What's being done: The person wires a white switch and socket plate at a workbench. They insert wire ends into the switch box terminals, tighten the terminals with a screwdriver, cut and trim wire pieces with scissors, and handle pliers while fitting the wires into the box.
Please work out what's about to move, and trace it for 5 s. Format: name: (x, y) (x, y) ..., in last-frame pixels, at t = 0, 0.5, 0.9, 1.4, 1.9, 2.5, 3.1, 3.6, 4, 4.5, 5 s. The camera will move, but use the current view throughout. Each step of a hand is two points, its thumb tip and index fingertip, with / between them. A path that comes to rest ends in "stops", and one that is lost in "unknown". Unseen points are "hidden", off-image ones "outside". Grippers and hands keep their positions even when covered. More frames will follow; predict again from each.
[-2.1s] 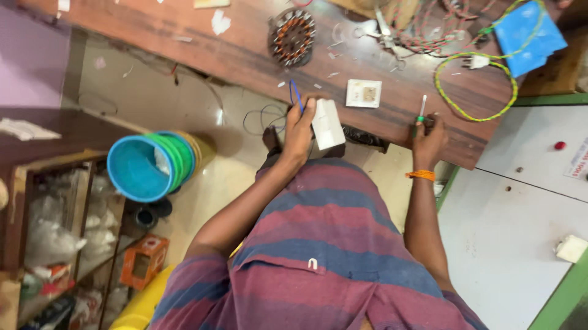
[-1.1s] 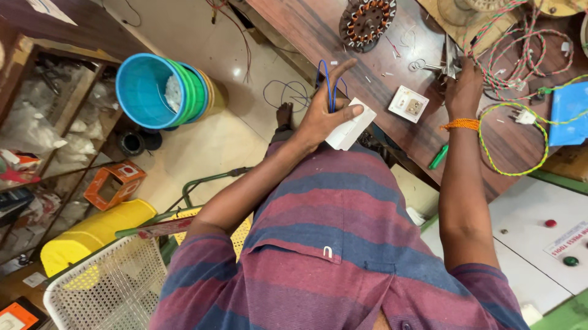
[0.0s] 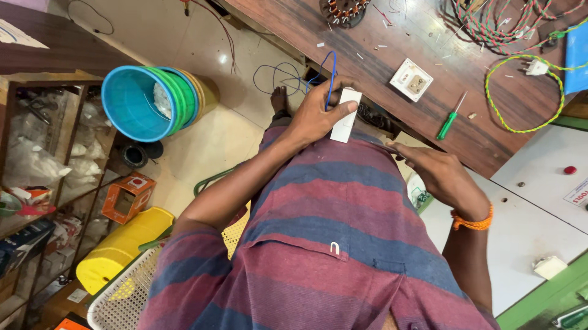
white plastic switch box: (346, 116) (347, 119) (347, 121) (350, 126) (349, 118) (349, 119) (356, 123) (353, 120) stops
thin blue wire: (332, 78) (335, 79) (335, 81) (340, 87) (330, 89) (326, 97) (324, 101) (328, 99) (332, 97) (337, 97) (338, 100)
steel scissors: (390, 147) (382, 142) (376, 140) (382, 146) (382, 143) (387, 150) (383, 150) (385, 149) (380, 145) stops
left hand: (356, 107)/(357, 89) (356, 109)/(354, 91) (357, 110)/(358, 95) (359, 118)/(365, 103) (354, 119)/(354, 91) (353, 121)/(350, 94) (353, 125)/(348, 131) (355, 123)/(345, 128) (352, 117)/(338, 123) (356, 117)/(343, 122) (355, 122)/(351, 117)
right hand: (410, 165)/(396, 140) (422, 169)/(394, 139) (419, 166)/(389, 134) (410, 159)/(388, 140) (405, 157)/(386, 138) (412, 167)/(396, 143) (422, 173)/(394, 144) (425, 172)/(399, 143) (421, 171)/(398, 141) (418, 172)/(394, 142) (428, 185)/(394, 144)

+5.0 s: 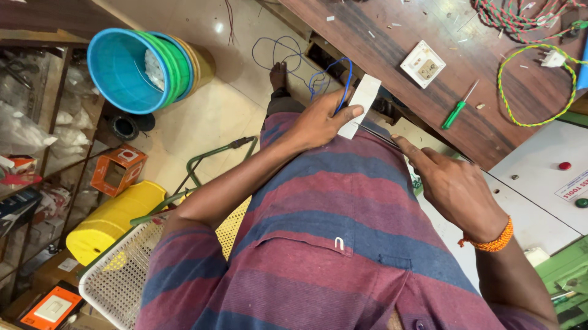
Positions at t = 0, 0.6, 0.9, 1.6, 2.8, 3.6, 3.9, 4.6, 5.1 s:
white plastic switch box: (360, 106) (365, 106) (367, 112) (372, 114) (377, 117) (269, 110) (202, 124) (158, 138) (160, 107)
thin blue wire: (347, 84) (353, 86) (357, 90) (364, 88) (365, 88) (252, 108) (189, 125) (155, 148) (168, 117)
steel scissors: (386, 138) (386, 139) (389, 147) (394, 143) (414, 161) (449, 108) stops
left hand: (362, 108)/(358, 103) (366, 113)/(354, 108) (368, 119)/(359, 113) (377, 113)/(371, 114) (373, 114)/(374, 113) (260, 99)/(268, 97) (186, 116)/(195, 116) (144, 137)/(153, 132) (156, 109)/(165, 105)
right hand: (431, 177)/(401, 135) (421, 164)/(397, 136) (415, 170)/(400, 143) (424, 170)/(406, 139) (433, 161)/(410, 157) (448, 74)/(447, 68) (298, 92)/(295, 86) (159, 78)/(172, 76) (83, 70)/(99, 66)

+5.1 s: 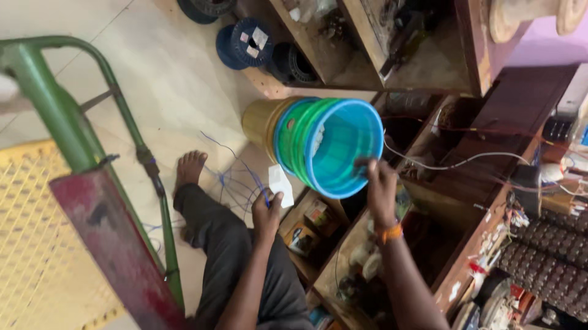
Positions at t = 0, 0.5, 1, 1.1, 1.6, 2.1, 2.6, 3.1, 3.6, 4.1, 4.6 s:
white plastic switch box: (280, 186) (280, 177) (276, 178) (273, 186) (308, 228) (364, 329) outside outside outside outside outside
thin blue wire: (261, 187) (257, 183) (259, 183) (254, 190) (316, 262) outside outside outside outside outside outside
red-handled cutting pliers: hidden hidden outside (416, 29) (407, 288) outside outside outside outside outside outside
left hand: (283, 186)/(279, 191) (283, 174)/(284, 170) (277, 168)/(277, 166) (275, 175)/(275, 175) (311, 227)/(308, 219) outside outside outside outside outside outside
right hand: (370, 159)/(358, 162) outside outside (420, 16)/(402, 32) (385, 255)/(365, 241) outside outside outside outside outside outside

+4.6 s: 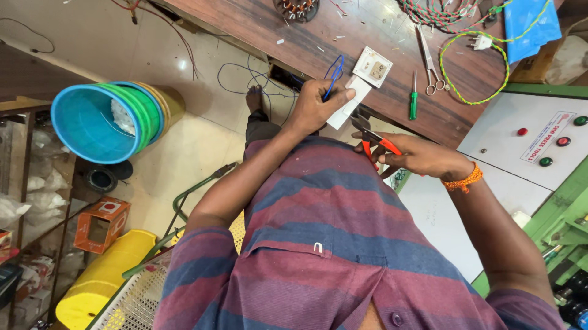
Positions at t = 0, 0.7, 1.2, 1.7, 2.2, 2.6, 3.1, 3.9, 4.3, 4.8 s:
white plastic switch box: (349, 102) (355, 100) (370, 102) (382, 111) (382, 109) (358, 77) (363, 101) (366, 96) (374, 90) (368, 92)
thin blue wire: (334, 77) (343, 75) (359, 78) (379, 88) (375, 83) (341, 61) (338, 77) stops
red-handled cutting pliers: (375, 140) (383, 135) (401, 136) (410, 149) (409, 160) (452, 121) (492, 105) stops
left hand: (352, 93)/(344, 103) (360, 96)/(343, 106) (373, 106)/(357, 109) (386, 118)/(377, 114) (385, 104)/(375, 105) (354, 79)/(357, 74) (355, 98)/(352, 100) stops
right hand: (377, 162)/(357, 148) (390, 156)/(368, 147) (400, 150)/(408, 158) (406, 161)/(409, 162) (406, 172)/(413, 176) (438, 117)/(461, 108) (402, 91)/(386, 79) (366, 94)/(372, 66) (377, 94)/(381, 64) (362, 110)/(378, 64)

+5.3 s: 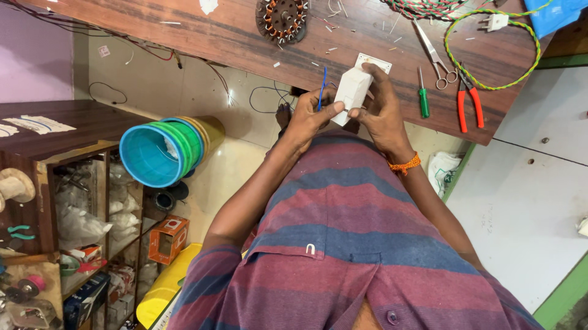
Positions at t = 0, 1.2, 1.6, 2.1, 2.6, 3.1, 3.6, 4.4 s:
white plastic switch box: (351, 95) (346, 89) (380, 89) (378, 27) outside stops
thin blue wire: (322, 88) (320, 85) (304, 77) (297, 101) (327, 84) (328, 140) (311, 149) (363, 215)
left hand: (341, 106)/(343, 103) (342, 98)/(344, 95) (319, 81)/(324, 84) (295, 101)/(288, 82) (306, 90)/(297, 76) (241, 123)/(248, 109) (299, 168)/(296, 159) (299, 216)/(299, 202)
right hand: (347, 114)/(365, 66) (347, 106)/(360, 64) (378, 105)/(389, 68) (365, 40)/outside (379, 68)/(363, 90) (470, 146)/(461, 131) (388, 162)/(394, 161) (458, 176)/(442, 167)

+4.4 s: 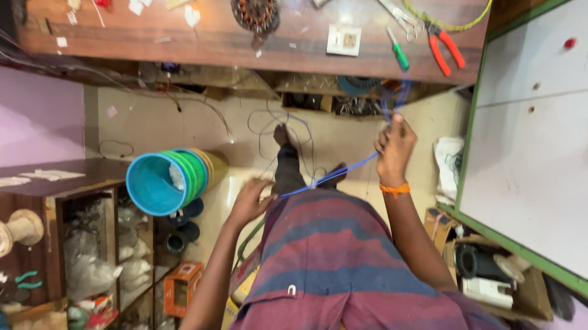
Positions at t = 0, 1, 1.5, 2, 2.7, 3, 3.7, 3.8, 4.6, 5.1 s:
thin blue wire: (331, 176) (300, 146) (300, 141) (304, 131) (293, 97) (306, 87) hidden hidden (340, 37) (343, 66)
red-handled cutting pliers: (442, 45) (442, 45) (442, 45) (442, 45) (439, 38) (433, 42) (413, 25) (407, 22) (395, 88) (354, 97)
left hand: (277, 193)/(274, 180) (282, 135)/(292, 129) (296, 140)/(303, 130) (298, 133)/(308, 125) (290, 97)/(293, 100) (307, 86)/(309, 95) (399, 10)/(397, 17) (393, 11)/(392, 21) (340, 41)/(339, 46) (343, 67)/(342, 75)
right hand: (397, 116)/(385, 115) (319, 162)/(315, 169) (303, 148)/(303, 151) (310, 140)/(305, 146) (426, 44)/(439, 34) (408, 42)/(430, 3) (431, 13)/(416, 29) (426, 9)/(413, 23) (388, 79)/(385, 62) (349, 101)/(346, 77)

